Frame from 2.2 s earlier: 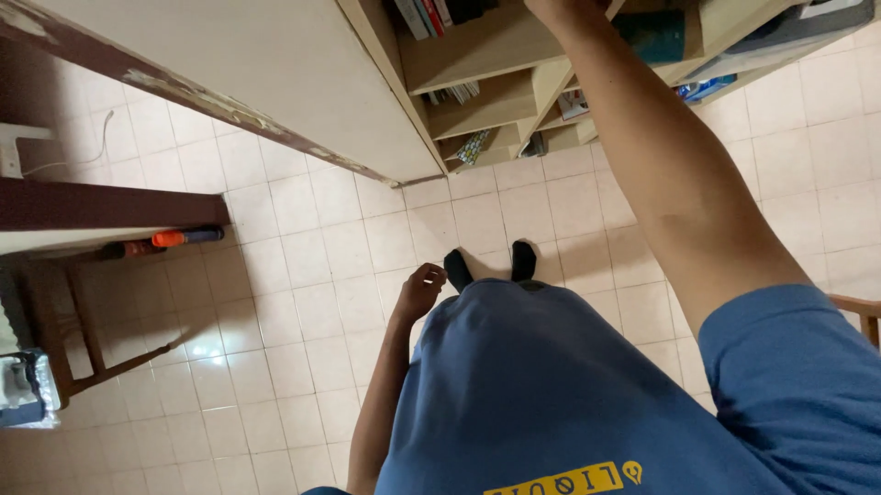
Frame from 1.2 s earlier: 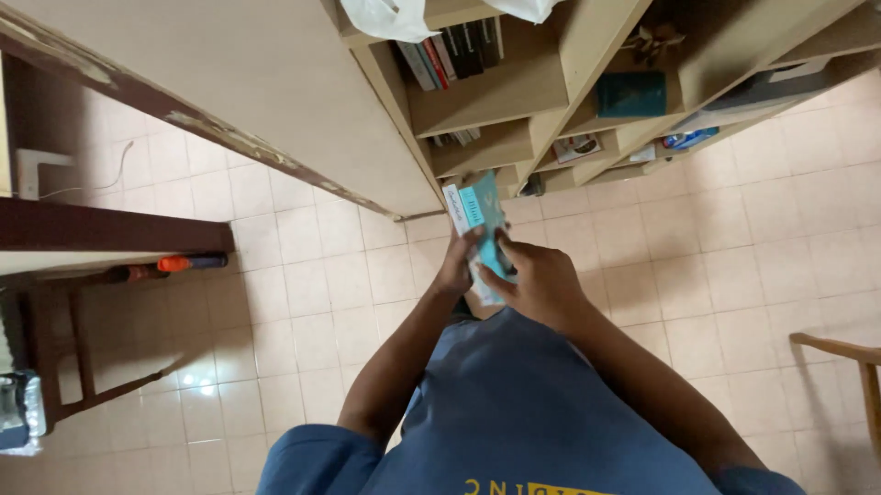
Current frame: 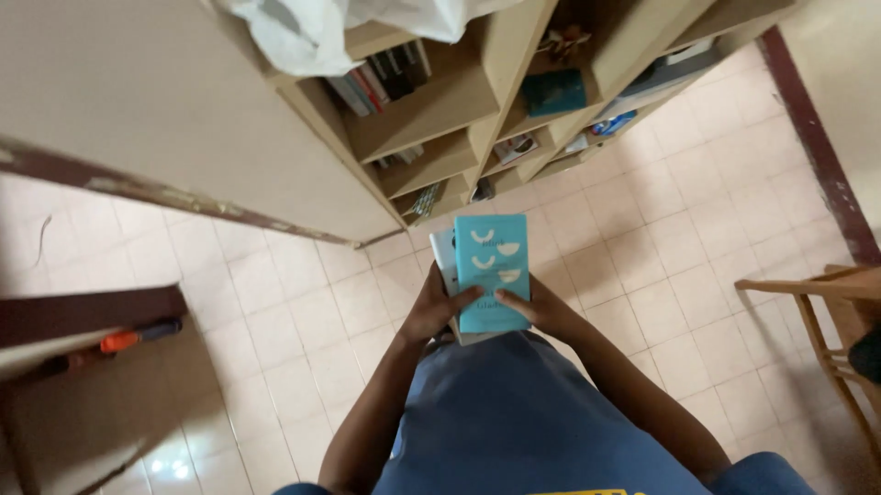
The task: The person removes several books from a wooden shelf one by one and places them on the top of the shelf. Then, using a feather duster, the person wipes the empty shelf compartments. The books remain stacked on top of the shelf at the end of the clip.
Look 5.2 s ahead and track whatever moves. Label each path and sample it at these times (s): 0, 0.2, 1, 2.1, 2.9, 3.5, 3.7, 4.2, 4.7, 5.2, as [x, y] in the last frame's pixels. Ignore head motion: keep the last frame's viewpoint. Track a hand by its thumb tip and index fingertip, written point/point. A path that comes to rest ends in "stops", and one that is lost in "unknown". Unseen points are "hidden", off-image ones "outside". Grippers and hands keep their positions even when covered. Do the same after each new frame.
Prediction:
turquoise and white books held together: [487, 274] [499, 283] [751, 139] outside outside outside outside outside stops
left hand: [495, 286]/[469, 255] [520, 301]/[469, 253] [669, 228]/[652, 201] [563, 253]/[557, 250] [581, 246]/[574, 245] [589, 243]/[581, 243] [591, 244]/[584, 242] [556, 250]/[549, 250] [488, 239]/[475, 226] [445, 269]/[437, 264]
right hand: [483, 286]/[488, 266] [482, 311]/[498, 262] [762, 181]/[759, 157] outside outside outside outside outside [543, 257]/[544, 251] [420, 82]/[429, 42]

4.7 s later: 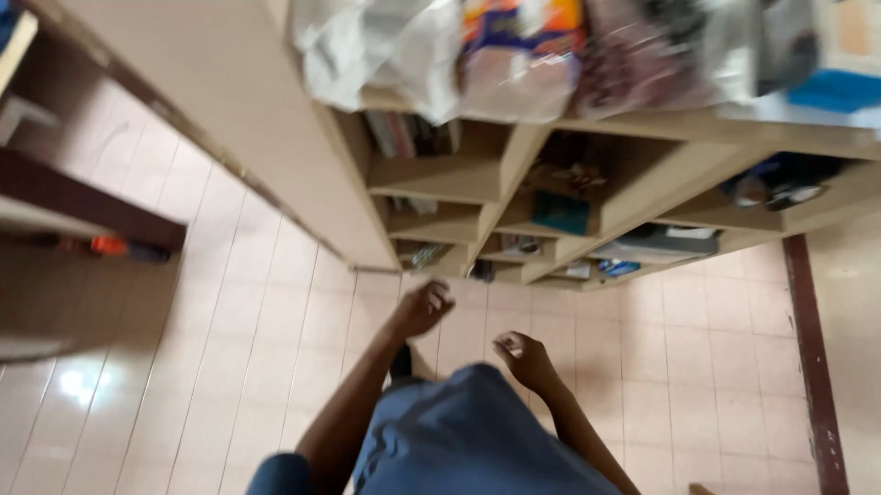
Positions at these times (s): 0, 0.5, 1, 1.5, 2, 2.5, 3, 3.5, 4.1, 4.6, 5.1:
white The Little Prince book: hidden [451, 131] [459, 134] [467, 133] [392, 250] [448, 288] [531, 296] outside outside hidden hidden
left hand: [450, 304]/[446, 288] [398, 310]/[395, 303] [378, 326]/[378, 323] [391, 324]/[390, 314] [419, 291]/[413, 249] [442, 262]/[446, 299] [455, 301]/[473, 311] [463, 311]/[470, 318] [448, 316]/[457, 321] [457, 323]/[460, 317] [407, 338]/[410, 331]
right hand: [490, 344]/[496, 340] [444, 147]/[465, 122] [481, 137]/[477, 145] [472, 140]/[482, 130] [400, 301]/[404, 279] [473, 342]/[471, 327] [574, 344]/[583, 324] outside outside [642, 287]/[635, 288] [467, 248]/[471, 245]

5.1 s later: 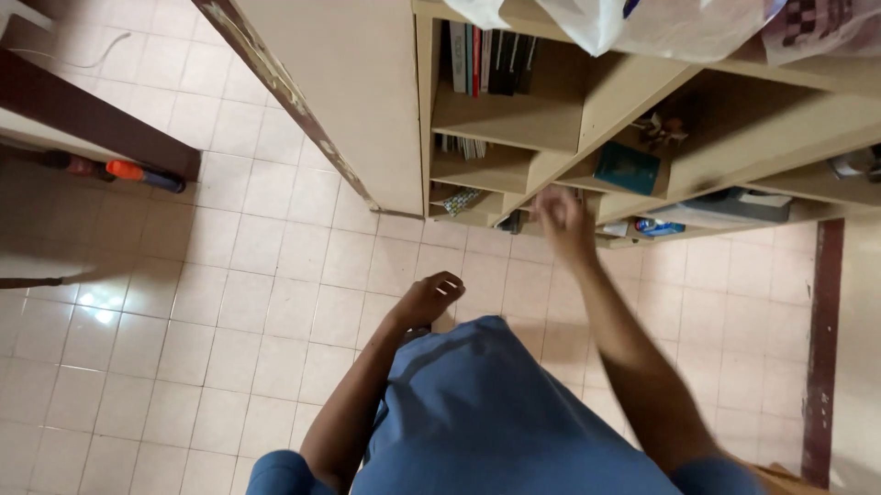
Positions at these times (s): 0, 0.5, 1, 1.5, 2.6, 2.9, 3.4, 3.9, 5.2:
blue-green cartoon book marked 3!: [524, 65] [531, 57] [573, 87] [574, 177] [550, 288] [570, 263] [647, 278] outside outside
left hand: [462, 292]/[462, 284] [435, 294]/[437, 291] [450, 292]/[452, 285] [477, 255]/[459, 222] [531, 281]/[505, 264] [557, 257]/[525, 230] [609, 288]/[605, 238] [577, 324]/[571, 315] [587, 325]/[575, 319]
right hand: [536, 203]/[540, 200] [518, 80]/[538, 80] [550, 114]/[566, 121] [545, 230]/[551, 226] [575, 279]/[575, 273] [553, 316]/[546, 306] [619, 334]/[622, 313] outside outside

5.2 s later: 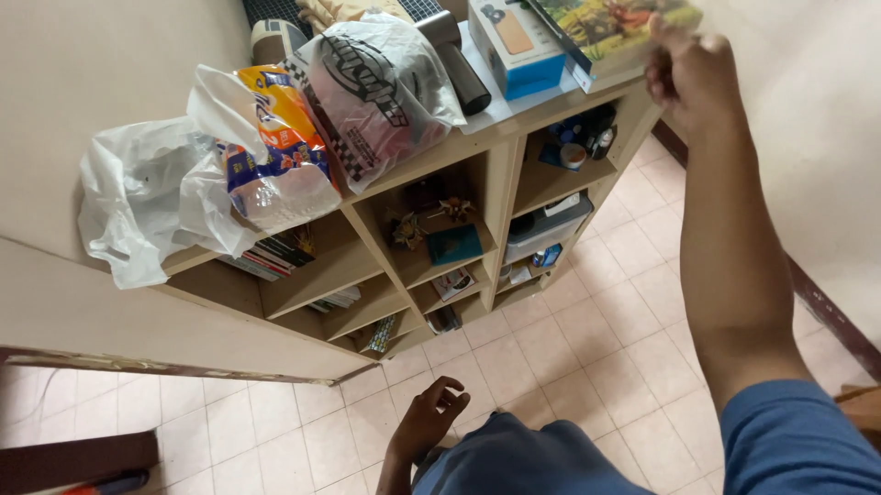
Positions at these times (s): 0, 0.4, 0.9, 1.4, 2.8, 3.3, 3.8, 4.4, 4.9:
blue-yellow cartoon book marked 2!: [300, 246] [300, 246] [300, 246] [300, 246] [319, 402] [327, 427] [401, 411] [545, 406] [548, 350]
left hand: [468, 395]/[464, 395] [454, 406]/[449, 398] [397, 424]/[394, 419] [353, 469]/[355, 461] [326, 415]/[340, 401] [316, 433]/[328, 433] [403, 421]/[394, 411] [535, 432]/[518, 392] [542, 382]/[527, 349]
right hand: [653, 24]/[656, 48] [585, 207]/[580, 232] [445, 401]/[451, 404] [303, 273]/[324, 260] [353, 443]/[337, 422] [351, 455]/[384, 409] [403, 450]/[439, 397] [567, 445]/[563, 412] [591, 406]/[581, 372]

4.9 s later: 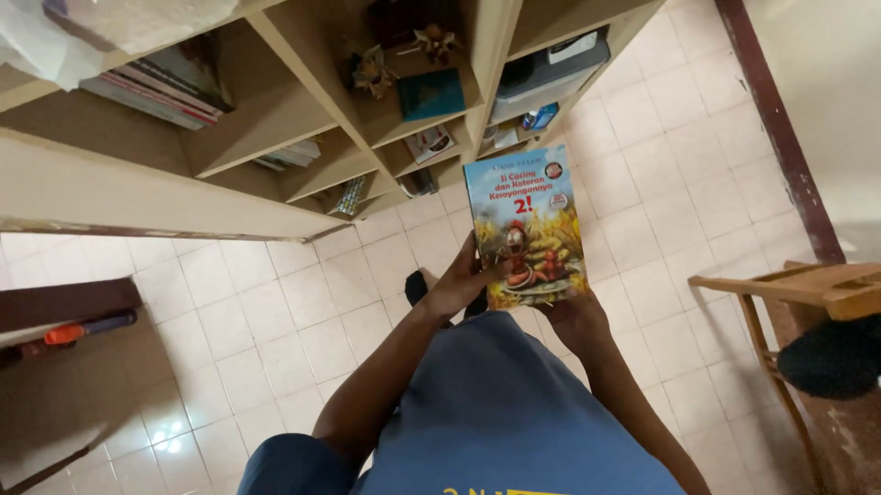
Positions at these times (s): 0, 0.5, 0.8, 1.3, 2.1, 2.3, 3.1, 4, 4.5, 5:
blue-yellow cartoon book marked 2!: [526, 228] [523, 203] [597, 155] hidden hidden hidden hidden hidden hidden hidden
pale blue cartoon book with grass: [193, 83] [193, 83] [193, 83] [193, 83] [193, 83] [193, 83] [193, 83] [241, 63] [305, 137] [325, 248]
left hand: [514, 263]/[502, 226] [538, 275]/[483, 200] [488, 259]/[493, 222] [460, 250]/[464, 238] [449, 255]/[450, 246] [448, 253]/[450, 244] [398, 315]/[393, 311] [288, 337]/[291, 330] [277, 308]/[254, 268] [320, 266]/[344, 262]
right hand: [561, 286]/[556, 251] [550, 270]/[557, 237] [612, 234]/[627, 205] outside outside outside [437, 254]/[447, 257] [239, 94]/[254, 98] [287, 216]/[302, 223] [311, 316]/[300, 288]

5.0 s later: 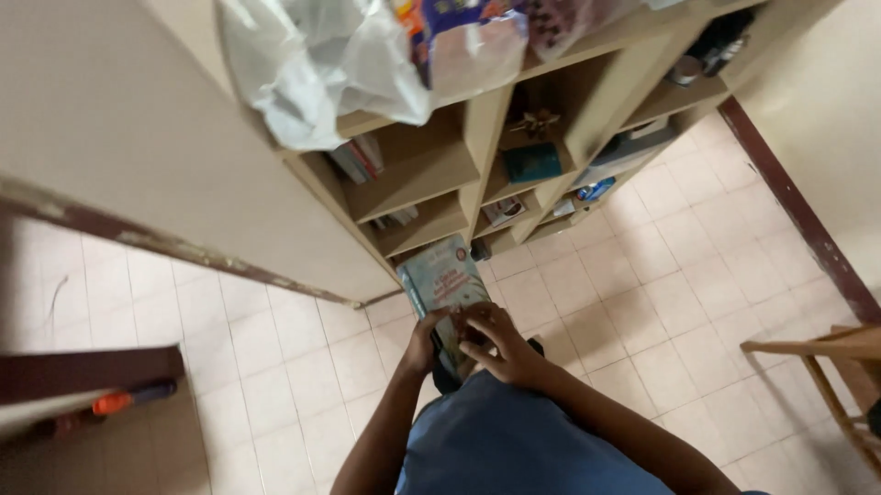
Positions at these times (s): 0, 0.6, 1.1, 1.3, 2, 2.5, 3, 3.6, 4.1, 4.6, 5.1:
pale blue cartoon book with grass: [447, 292] [533, 301] [609, 265] [652, 228] outside outside outside hidden hidden hidden hidden
white book with green patch: [372, 154] [372, 154] [372, 154] [372, 154] [372, 154] [372, 154] [372, 154] [372, 154] [372, 154] [364, 144] [407, 153]
left hand: [449, 305]/[464, 305] [533, 293]/[530, 283] [622, 277]/[606, 252] [657, 276]/[654, 267] [593, 293]/[589, 297] [595, 297]/[591, 298] [562, 315]/[563, 317] [525, 327]/[517, 328] [417, 360]/[420, 363] [391, 362]/[396, 365] [401, 353]/[402, 351]
right hand: [464, 345]/[456, 317] [583, 317]/[573, 311] [667, 305]/[665, 281] [738, 277]/[732, 245] outside outside [649, 231]/[642, 249] [569, 312]/[568, 310] [417, 222]/[423, 215] [357, 159]/[371, 135] [405, 183]/[419, 184]

